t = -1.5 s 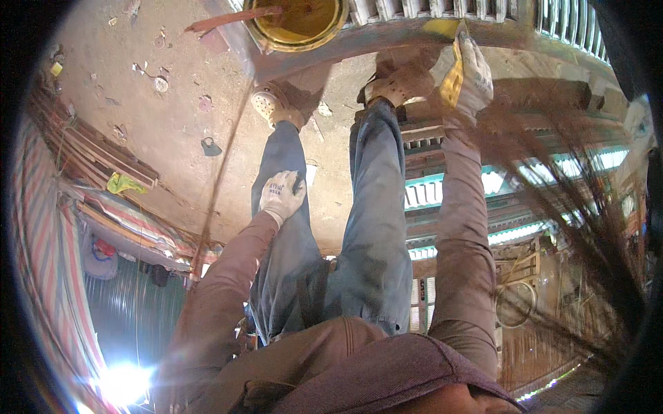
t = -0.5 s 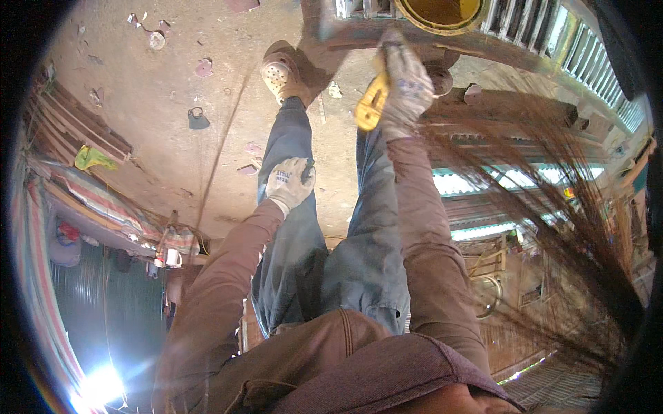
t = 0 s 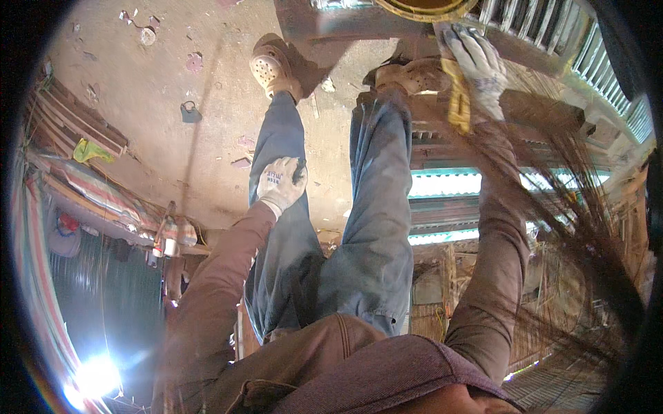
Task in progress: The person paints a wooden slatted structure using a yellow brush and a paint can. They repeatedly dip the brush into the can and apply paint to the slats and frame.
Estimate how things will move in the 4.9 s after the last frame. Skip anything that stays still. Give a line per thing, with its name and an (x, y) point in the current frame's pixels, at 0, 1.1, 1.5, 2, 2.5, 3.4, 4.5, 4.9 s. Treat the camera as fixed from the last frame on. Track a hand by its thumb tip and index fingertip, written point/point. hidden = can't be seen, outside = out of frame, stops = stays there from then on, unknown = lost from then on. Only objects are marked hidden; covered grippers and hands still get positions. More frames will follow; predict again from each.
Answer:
yellow-handled flat brush or scraper: (454, 81) (469, 78) (422, 75) (405, 75) (354, 110) (355, 88) (526, 102) (501, 75)
right hand: (439, 51)/(430, 35) (463, 56)/(474, 45) (424, 49)/(434, 34) (408, 53)/(414, 30) (353, 78)/(347, 60) (371, 55)/(376, 35) (514, 91)/(516, 85) (516, 74)/(521, 62)

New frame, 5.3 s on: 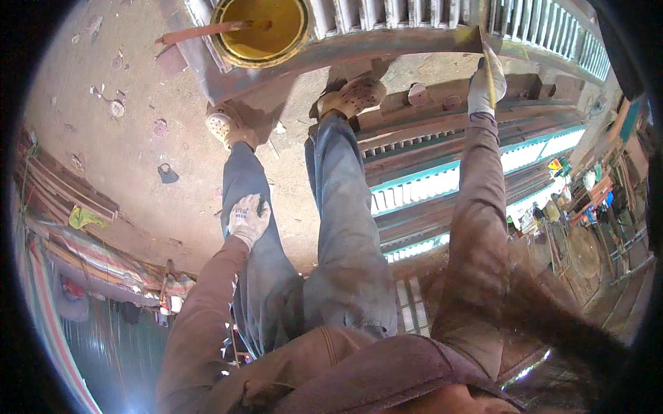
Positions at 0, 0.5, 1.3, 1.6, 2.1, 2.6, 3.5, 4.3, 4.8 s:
yellow-handled flat brush or scraper: (489, 75) (453, 72) (288, 122) (321, 137) (262, 158) (279, 131) (272, 138) (271, 130) (249, 164)
left hand: (264, 207)/(258, 198) (264, 209)/(257, 200) (269, 214)/(265, 208) stops
right hand: (481, 60)/(482, 47) (443, 65)/(442, 51) (293, 107)/(275, 94) (316, 111)/(310, 92) (261, 134)/(250, 118) (279, 103)/(263, 88) (268, 110)/(255, 97) (278, 112)/(261, 104) (256, 144)/(241, 127)

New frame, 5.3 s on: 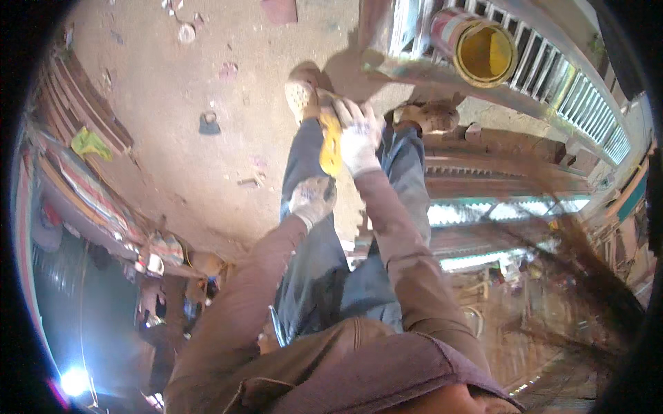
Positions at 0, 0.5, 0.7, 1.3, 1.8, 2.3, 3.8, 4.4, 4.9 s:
yellow-handled flat brush or scraper: (330, 135) (361, 145) (411, 126) (301, 133) (374, 149) (537, 277) hidden (551, 295) (436, 364)
red can of yellow paint with stir stick: (478, 50) (478, 50) (478, 50) (478, 50) (478, 50) (480, 49) (150, 193) (77, 143) (44, 110)
left hand: (334, 191)/(328, 184) (334, 189)/(328, 183) (335, 187)/(330, 181) (337, 187)/(331, 180) (319, 166)/(312, 152) outside (186, 147)/(192, 146) (175, 164)/(175, 166) (73, 98)/(79, 96)
right hand: (350, 120)/(350, 101) (363, 119)/(366, 103) (408, 106)/(418, 97) (346, 95)/(346, 77) (359, 113)/(364, 92) (476, 216)/(495, 206) (442, 254)/(442, 246) (507, 198)/(508, 191) (401, 218)/(408, 208)

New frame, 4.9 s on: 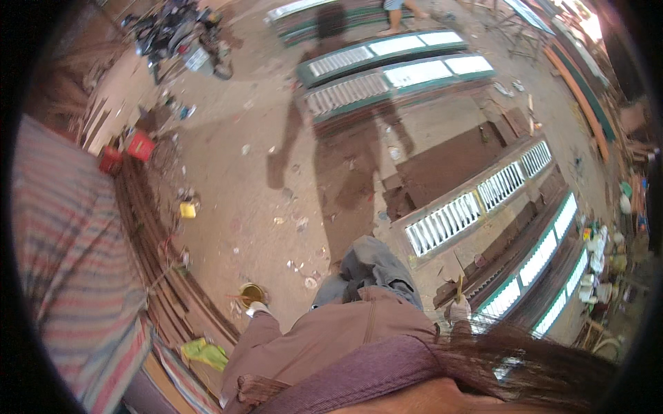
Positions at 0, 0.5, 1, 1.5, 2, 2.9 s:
yellow-handled flat brush or scraper: (459, 288) hidden hidden hidden (438, 65) (445, 65)
red can of yellow paint with stir stick: (252, 296) (312, 196) (328, 144) (384, 101) (404, 82) (427, 62)
left hand: (253, 304)/(254, 305) (301, 214)/(300, 215) (313, 161)/(311, 162) (370, 121)/(366, 121) (389, 99)/(378, 100) (473, 86)/(479, 94)
right hand: (451, 301)/(452, 298) (436, 286)/(438, 288) (455, 239)/(461, 240) (467, 180)/(470, 183) (424, 92)/(425, 95) (493, 99)/(487, 95)

